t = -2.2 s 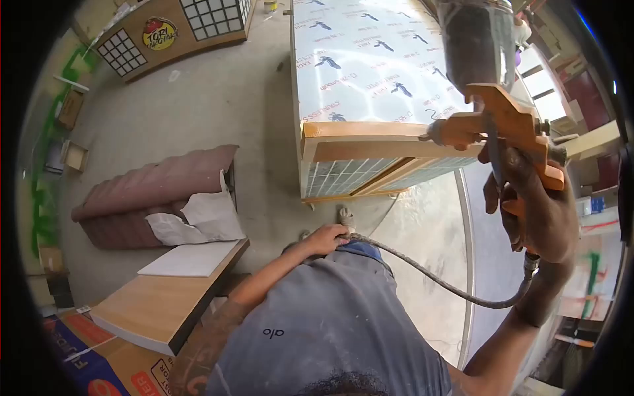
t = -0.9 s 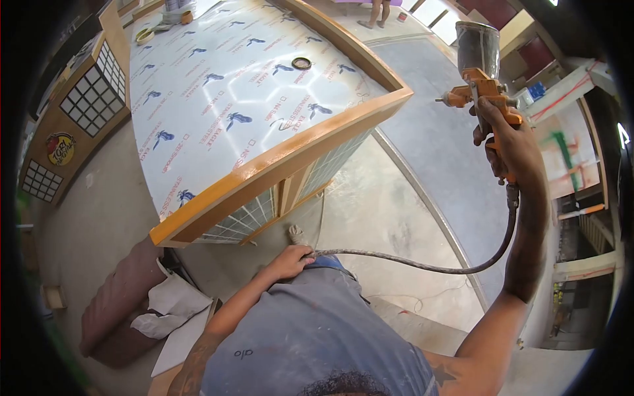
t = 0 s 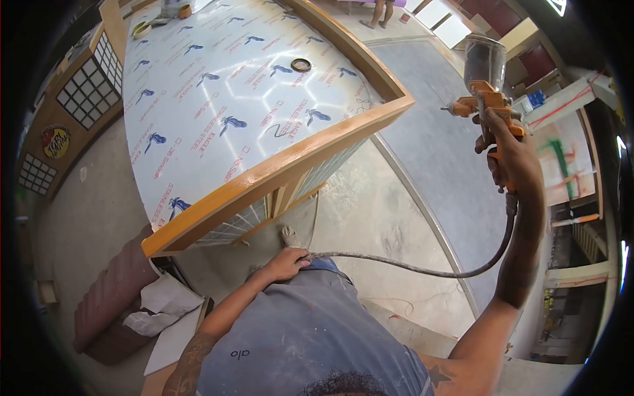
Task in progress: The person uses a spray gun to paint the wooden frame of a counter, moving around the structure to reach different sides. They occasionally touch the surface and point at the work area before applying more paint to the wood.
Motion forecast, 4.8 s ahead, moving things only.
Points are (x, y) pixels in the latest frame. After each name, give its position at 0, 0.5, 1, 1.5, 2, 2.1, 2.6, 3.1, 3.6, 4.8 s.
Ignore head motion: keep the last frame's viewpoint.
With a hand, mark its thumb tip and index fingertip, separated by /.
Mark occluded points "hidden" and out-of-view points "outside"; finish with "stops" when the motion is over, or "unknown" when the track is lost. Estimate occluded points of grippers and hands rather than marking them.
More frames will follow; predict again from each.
orange spray gun with paint cup: (485, 101) (487, 88) (470, 105) (384, 146) (158, 270) (134, 293) (326, 192) (508, 141) (512, 193) (485, 123)
paint-stained air hose: (416, 269) (411, 259) (391, 289) (365, 318) (335, 333) (331, 337) (350, 333) (383, 321) (371, 259) (399, 189)
left hand: (308, 263)/(308, 257) (301, 263)/(300, 257) (297, 270)/(296, 264) (286, 281)/(286, 275) (277, 290)/(276, 282) (275, 290)/(274, 283) (278, 289)/(278, 282) (287, 283)/(287, 277) (286, 255)/(285, 252) (308, 228)/(305, 227)
right hand: (491, 109)/(484, 127) (482, 94)/(480, 110) (475, 120)/(465, 139) (395, 190)/(392, 196) (172, 337)/(218, 286) (144, 361)/(189, 296) (323, 250)/(355, 232) (513, 169)/(498, 171) (506, 179)/(510, 173) (486, 125)/(481, 122)

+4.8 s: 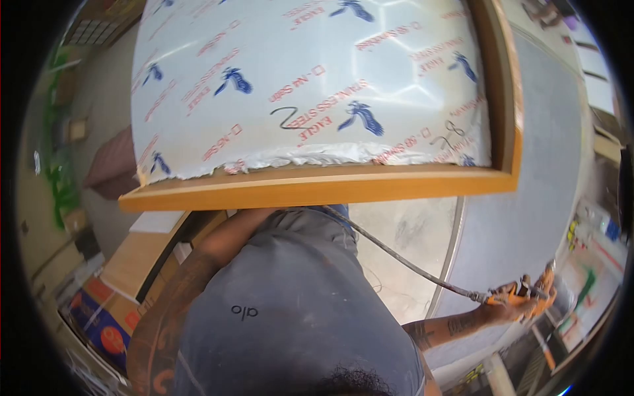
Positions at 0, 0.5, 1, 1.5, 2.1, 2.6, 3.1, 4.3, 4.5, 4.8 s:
orange spray gun with paint cup: (538, 295) (507, 354) (190, 388) (144, 382) outside outside (119, 373) (100, 344) (103, 341) (119, 368)
paint-stained air hose: (401, 259) (333, 303) (190, 304) (175, 301) (217, 306) (178, 310) (151, 303) (143, 290) (145, 294) (152, 300)
left hand: (307, 201)/(306, 197) (281, 207)/(283, 202) (211, 215)/(214, 211) (203, 216)/(208, 213) (208, 224)/(213, 218) (198, 221)/(202, 216) (187, 219)/(192, 214) stops
right hand: (534, 302)/(539, 284) (493, 371)/(502, 341) (177, 386)/(202, 374) (134, 371)/(168, 366) outside outside (111, 370)/(137, 366) (95, 344)/(113, 340) (99, 340)/(117, 338) (113, 362)/(138, 360)

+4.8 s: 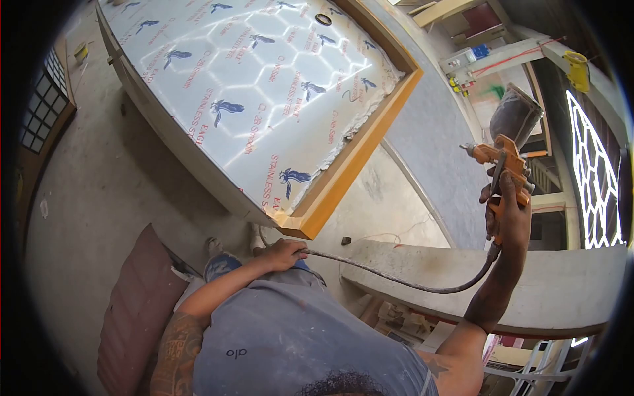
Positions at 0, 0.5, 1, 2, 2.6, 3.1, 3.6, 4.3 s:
orange spray gun with paint cup: (504, 156) (494, 108) (489, 84) (465, 272) (349, 346) (276, 361) (254, 355) (279, 382)
paint-stained air hose: (406, 284) (422, 241) (423, 204) (336, 312) (307, 304) (266, 310) (251, 311) (262, 318)
left hand: (307, 257)/(304, 252) (315, 246)/(311, 241) (325, 236)/(321, 232) (278, 272)/(279, 268) (262, 267)/(261, 260) (241, 272)/(246, 265) (234, 276)/(241, 270) (234, 272)/(238, 266)
right hand: (506, 170)/(492, 175) (495, 115)/(486, 125) (481, 83)/(477, 97) (456, 295)/(463, 271) (328, 360)/(348, 337) (257, 366)/(277, 357) (239, 363)/(256, 351) (245, 385)/(274, 371)

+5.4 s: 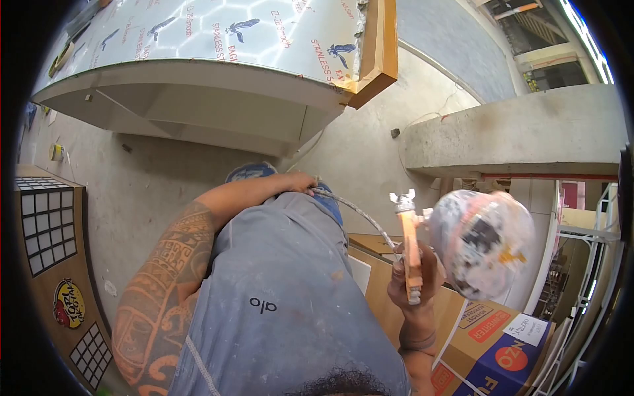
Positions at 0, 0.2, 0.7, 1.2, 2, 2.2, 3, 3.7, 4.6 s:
orange spray gun with paint cup: (413, 246) (439, 250) (425, 232) (449, 219) (516, 162) (505, 151) (432, 114) (335, 113) (332, 140)
paint-stained air hose: (364, 214) (370, 213) (366, 213) (371, 218) (415, 191) (421, 181) (414, 159) (354, 167) (353, 185)
left hand: (313, 198)/(314, 191) (313, 196)/(314, 189) (313, 197)/(313, 190) (316, 198)/(315, 190) (336, 172)/(328, 169) (343, 168)/(334, 166) (368, 179)/(362, 181) (350, 210)/(346, 211) (350, 223)/(346, 226)
right hand: (393, 262)/(410, 245) (415, 270)/(431, 244) (406, 252)/(423, 231) (434, 239)/(439, 223) (512, 167)/(506, 160) (501, 158)/(496, 150) (436, 127)/(431, 117) (334, 120)/(334, 120) (335, 147)/(335, 148)

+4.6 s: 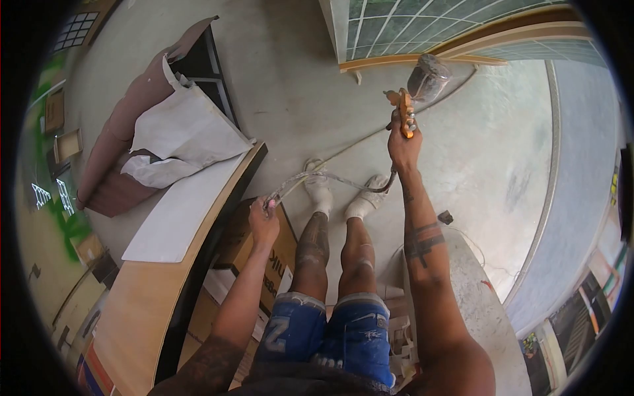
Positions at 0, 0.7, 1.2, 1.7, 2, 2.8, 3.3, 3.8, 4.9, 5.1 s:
orange spray gun with paint cup: (406, 104) (388, 109) (443, 108) (436, 108) (453, 108) hidden (614, 258) (475, 133) (515, 121) (516, 110)
paint-stained air hose: (339, 179) (329, 182) (351, 175) (354, 170) (360, 167) (415, 167) (405, 169) (356, 173) (436, 172) (456, 163)
left hand: (272, 201)/(268, 197) (267, 204)/(264, 198) (275, 197)/(270, 191) (290, 190)/(288, 182) (290, 188)/(288, 180) (312, 183)/(310, 173) (307, 183)/(305, 172) (290, 187)/(287, 178) (338, 179)/(334, 173) (367, 181)/(361, 176)
right hand: (395, 113)/(395, 117) (379, 118)/(378, 119) (430, 113)/(428, 115) (425, 115)/(432, 112) (439, 116)/(449, 113) (587, 277)/(595, 259) (593, 256)/(597, 233) (457, 142)/(471, 134) (509, 125)/(497, 128) (512, 113)/(503, 118)

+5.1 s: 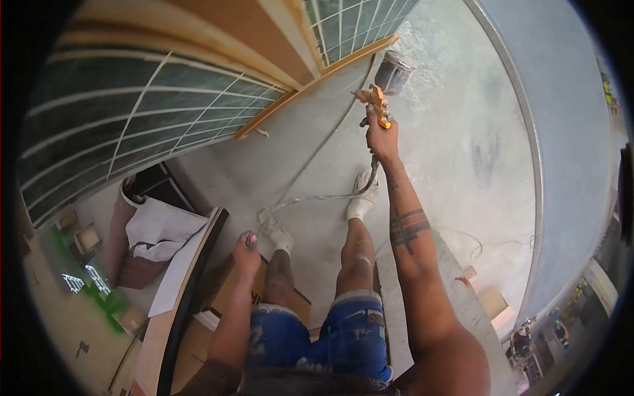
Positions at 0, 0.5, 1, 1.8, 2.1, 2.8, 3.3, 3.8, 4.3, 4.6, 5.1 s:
orange spray gun with paint cup: (378, 100) (435, 68) (448, 61) (408, 95) (429, 89) (406, 73) (424, 66) (485, 51) (555, 33) hidden (539, 17)
paint-stained air hose: (319, 197) (366, 158) (376, 144) (355, 186) (363, 184) (391, 179) (403, 184) (415, 188) (432, 186) (441, 183) (437, 183)
left hand: (253, 236)/(252, 233) (294, 216)/(288, 211) (299, 209)/(293, 204) (270, 230)/(268, 226) (280, 222)/(277, 217) (332, 254)/(326, 253) (344, 270)/(337, 268) (347, 281)/(340, 278) (354, 284)/(348, 281) (358, 283)/(353, 280) (362, 278)/(356, 275)
right hand: (370, 109)/(365, 120) (428, 71)/(420, 79) (442, 62)/(432, 71) (402, 105)/(396, 116) (424, 96)/(414, 111) (404, 78)/(400, 92) (425, 75)/(423, 96) (494, 69)/(475, 67) (583, 67)/(542, 58) unknown

